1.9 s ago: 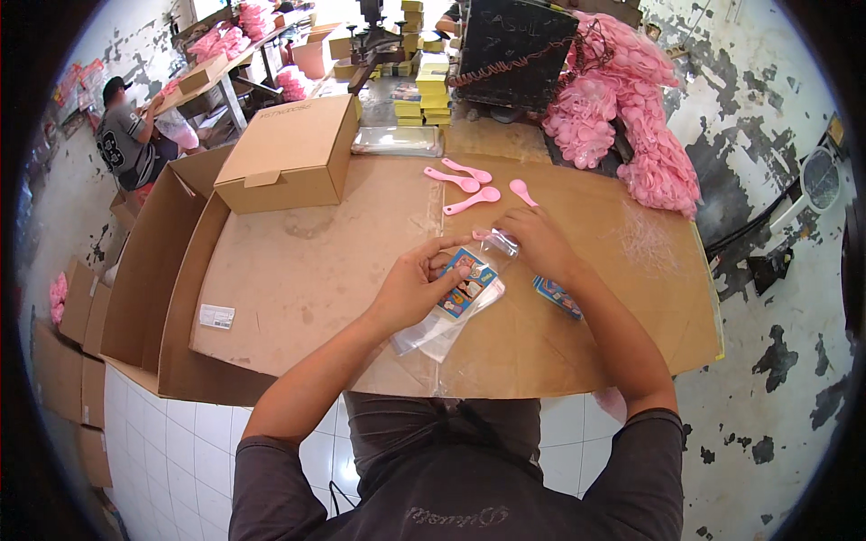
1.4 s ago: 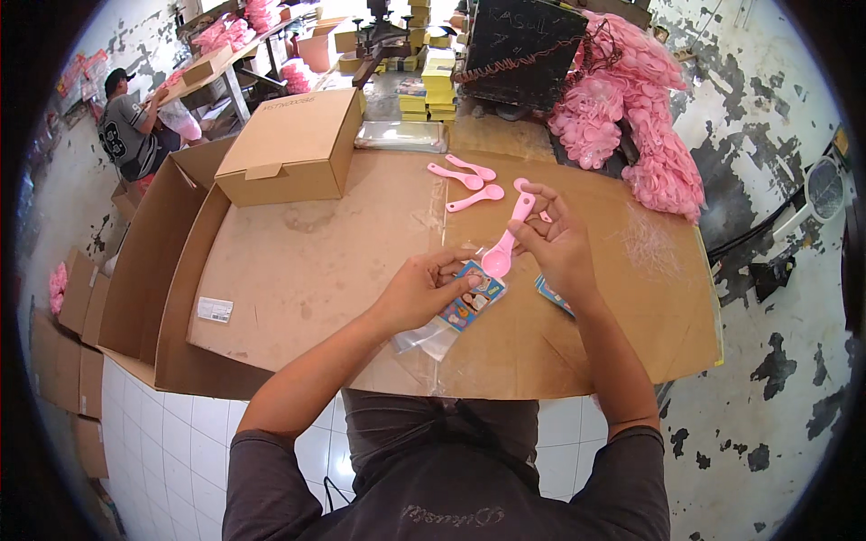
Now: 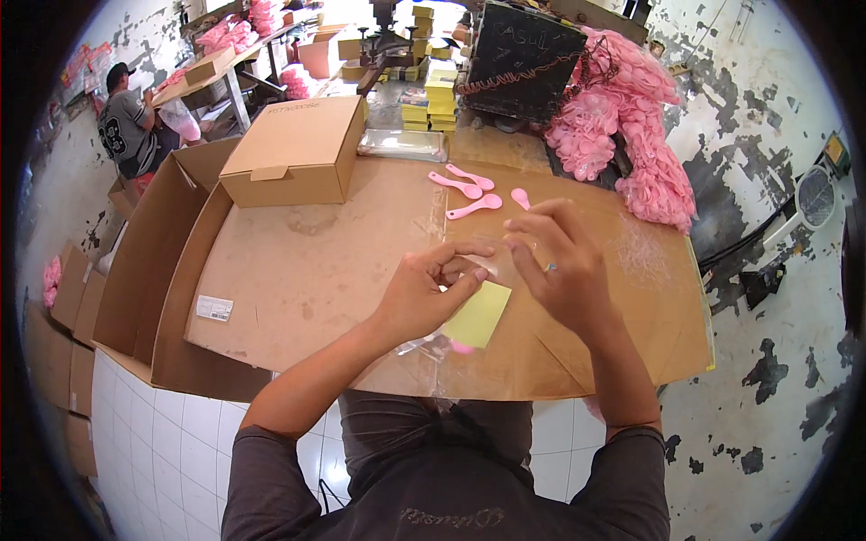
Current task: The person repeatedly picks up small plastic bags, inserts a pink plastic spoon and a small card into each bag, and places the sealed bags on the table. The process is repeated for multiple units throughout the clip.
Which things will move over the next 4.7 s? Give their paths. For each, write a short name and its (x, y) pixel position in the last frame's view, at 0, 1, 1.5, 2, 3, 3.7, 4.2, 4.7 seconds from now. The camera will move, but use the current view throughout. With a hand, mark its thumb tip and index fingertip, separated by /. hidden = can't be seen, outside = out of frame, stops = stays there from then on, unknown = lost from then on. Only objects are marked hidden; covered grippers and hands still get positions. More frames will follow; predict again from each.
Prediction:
pink plastic spoon: (463, 346) (454, 323) (472, 323) (485, 322) (484, 333) (482, 326) hidden hidden
blue picture card with yellow back: (478, 314) (462, 290) (475, 293) (486, 293) (484, 300) (484, 288) (158, 234) hidden
clear plastic bag: (475, 311) (462, 290) (475, 293) (486, 289) (484, 299) (483, 291) (157, 234) hidden
left hand: (481, 280)/(490, 254) (464, 254)/(468, 231) (471, 255)/(476, 253) (475, 262)/(480, 256) (468, 274)/(479, 267) (469, 280)/(471, 261) (260, 206)/(279, 187) (445, 277)/(438, 267)
right hand: (513, 246)/(514, 234) (654, 239)/(650, 231) (596, 238)/(585, 232) (499, 278)/(489, 263) (510, 277)/(500, 273) (515, 279)/(505, 255) (568, 284)/(571, 268) (569, 270)/(570, 260)

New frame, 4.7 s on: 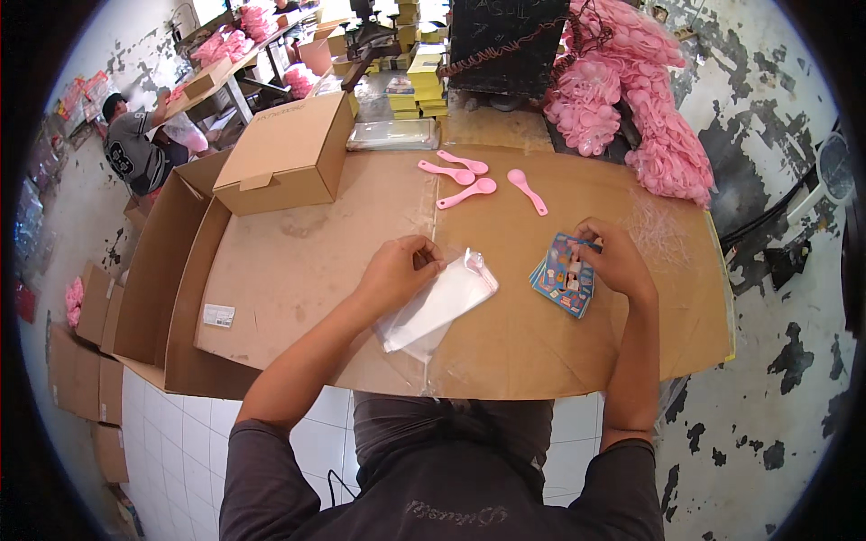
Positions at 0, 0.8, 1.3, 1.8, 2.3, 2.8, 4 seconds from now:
pink plastic spoon: (528, 191) (528, 191) (528, 191) (528, 191) (526, 207) (497, 266) (471, 267)
blue picture card with yellow back: (572, 264) (462, 252) (462, 273) (423, 291) (398, 297) (413, 313) (358, 354)
clear plastic bag: (438, 299) (432, 298) (442, 308) (447, 295) (445, 288) (443, 306) (463, 292)
left hand: (440, 269)/(433, 259) (443, 260)/(447, 248) (463, 286)/(470, 256) (454, 268)/(457, 245) (453, 263)/(453, 233) (459, 275)/(465, 253) (470, 288)/(483, 245)
right hand: (574, 255)/(575, 244) (512, 254)/(508, 240) (494, 268)/(492, 246) (496, 271)/(492, 252) (543, 208)/(543, 201) (520, 250)/(512, 251) (502, 246)/(504, 237)

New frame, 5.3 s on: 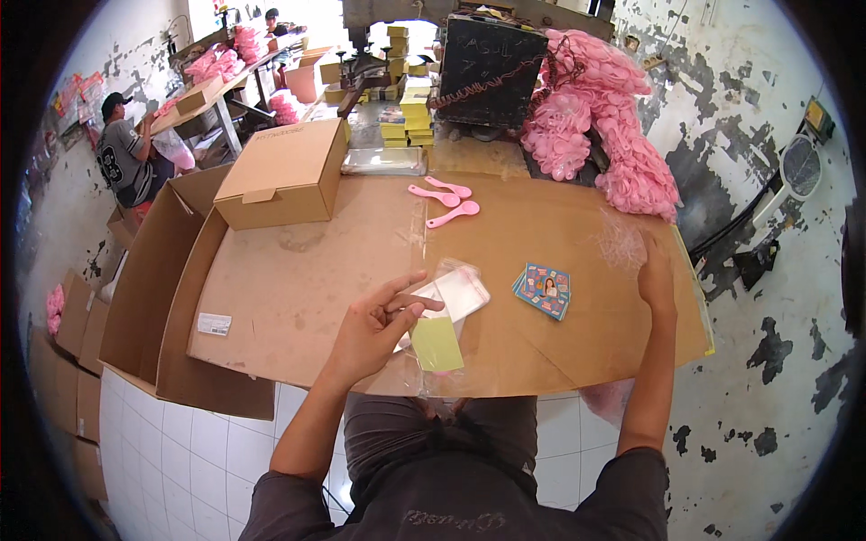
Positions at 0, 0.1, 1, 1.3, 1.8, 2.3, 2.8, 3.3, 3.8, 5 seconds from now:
pink plastic spoon: hidden hidden (458, 397) (458, 399) (459, 398) (460, 399) (460, 400) (458, 389) (293, 292) hidden
blue picture card with yellow back: (436, 344) (438, 345) (460, 373) (461, 375) (462, 374) (464, 375) (461, 373) (456, 364) (257, 266) hidden
clear plastic bag: (436, 339) (438, 343) (460, 370) (461, 373) (462, 373) (464, 375) (461, 373) (454, 365) (261, 271) hidden
clear plastic bag: (455, 292) (455, 292) (455, 292) (455, 292) (455, 292) (455, 292) (455, 292) (455, 292) (455, 292) (434, 310)
left hand: (420, 307)/(423, 276) (424, 309)/(427, 278) (450, 346)/(453, 337) (449, 349)/(453, 337) (445, 353)/(450, 342) (438, 354)/(450, 346) (441, 352)/(449, 339) (431, 349)/(438, 330) (236, 300)/(242, 284) (425, 292)/(424, 279)
right hand: (641, 256)/(637, 237) (638, 264)/(640, 237) (474, 350)/(469, 340) (477, 352)/(473, 342) (483, 351)/(479, 342) (492, 352)/(482, 349) (480, 352)/(476, 344) (475, 360)/(473, 336) (479, 358)/(475, 340) (556, 294)/(561, 269)

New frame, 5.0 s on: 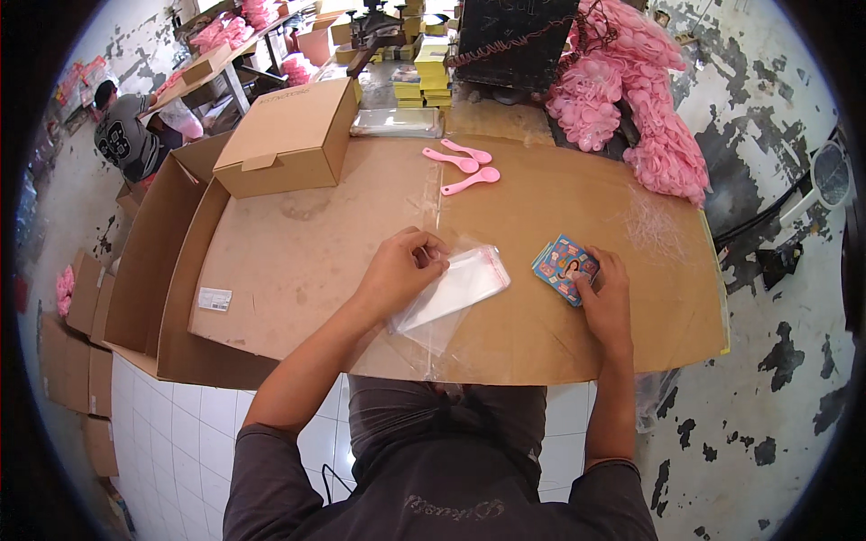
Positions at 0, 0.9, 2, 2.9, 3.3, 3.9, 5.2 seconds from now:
pink plastic spoon: (452, 160) (452, 160) (452, 160) (464, 200) (464, 194) (465, 250) (477, 285)
pink plastic spoon: (471, 180) (471, 180) (463, 183) (493, 240) stops
blue picture card with yellow back: (570, 268) (528, 286) (450, 318) (441, 318) (443, 317) (446, 329) (481, 328)
clear plastic bag: (451, 288) (450, 320) (441, 326) (432, 328) (434, 329) (438, 339) (478, 326)
left hand: (442, 266)/(442, 251) (465, 308)/(469, 289) (448, 291)/(446, 261) (446, 290)/(446, 270) (445, 288)/(444, 267) (451, 291)/(453, 274) (486, 269)/(492, 227)
right hand: (582, 277)/(590, 250) (548, 282)/(547, 261) (480, 198)/(470, 190) (476, 204)/(470, 195) (467, 201)/(465, 193) (474, 230)/(466, 199) (511, 235)/(511, 219)

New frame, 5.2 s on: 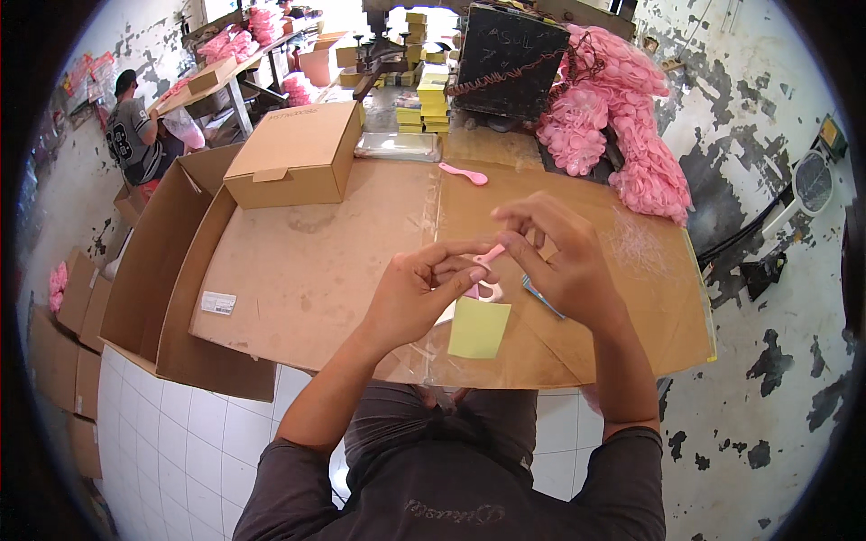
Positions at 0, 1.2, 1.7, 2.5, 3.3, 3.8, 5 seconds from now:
pink plastic spoon: (474, 289) (463, 303) hidden hidden (447, 323) (196, 197) hidden
blue picture card with yellow back: (478, 329) (469, 329) (488, 329) (474, 347) (463, 350) (200, 197) hidden
clear plastic bag: (478, 318) (469, 323) (487, 323) (474, 342) (463, 347) (200, 197) hidden
clear plastic bag: (465, 280) (465, 280) (465, 280) (465, 280) (465, 280) (465, 280) (467, 307)
left hand: (482, 276)/(487, 240) (465, 287)/(469, 259) (473, 297)/(478, 275) (455, 318)/(465, 305) (439, 335)/(442, 313) (273, 255)/(281, 235) (475, 308)/(479, 269)
right hand: (505, 244)/(505, 230) (656, 252)/(656, 230) (507, 314)/(504, 290) (511, 314)/(500, 310) (488, 347)/(477, 319) (559, 288)/(565, 270) (533, 298)/(526, 277)

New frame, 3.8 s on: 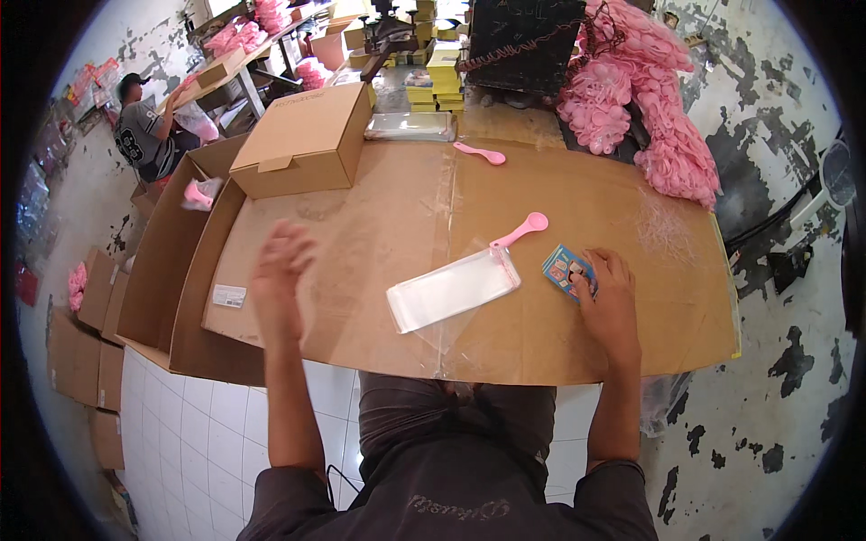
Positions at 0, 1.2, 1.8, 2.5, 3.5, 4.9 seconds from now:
pink plastic spoon: (521, 231) (521, 231) (521, 231) (504, 239) (452, 337) hidden
blue picture card with yellow back: (571, 273) (538, 292) (453, 328) (454, 320) (439, 335) (450, 316)
clear plastic bag: (453, 289) (467, 311) (441, 338) (438, 329) (410, 359) (438, 321)
left hand: (278, 248)/(287, 227) (489, 300)/(494, 258) (460, 297)/(459, 262) (463, 293)/(463, 262) (453, 281)/(458, 239) (450, 278)/(455, 256)
right hand: (581, 277)/(587, 257) (551, 289)/(544, 267) (508, 281)/(502, 266) (502, 230)/(511, 182) (479, 301)/(468, 286) (633, 258)/(635, 265)

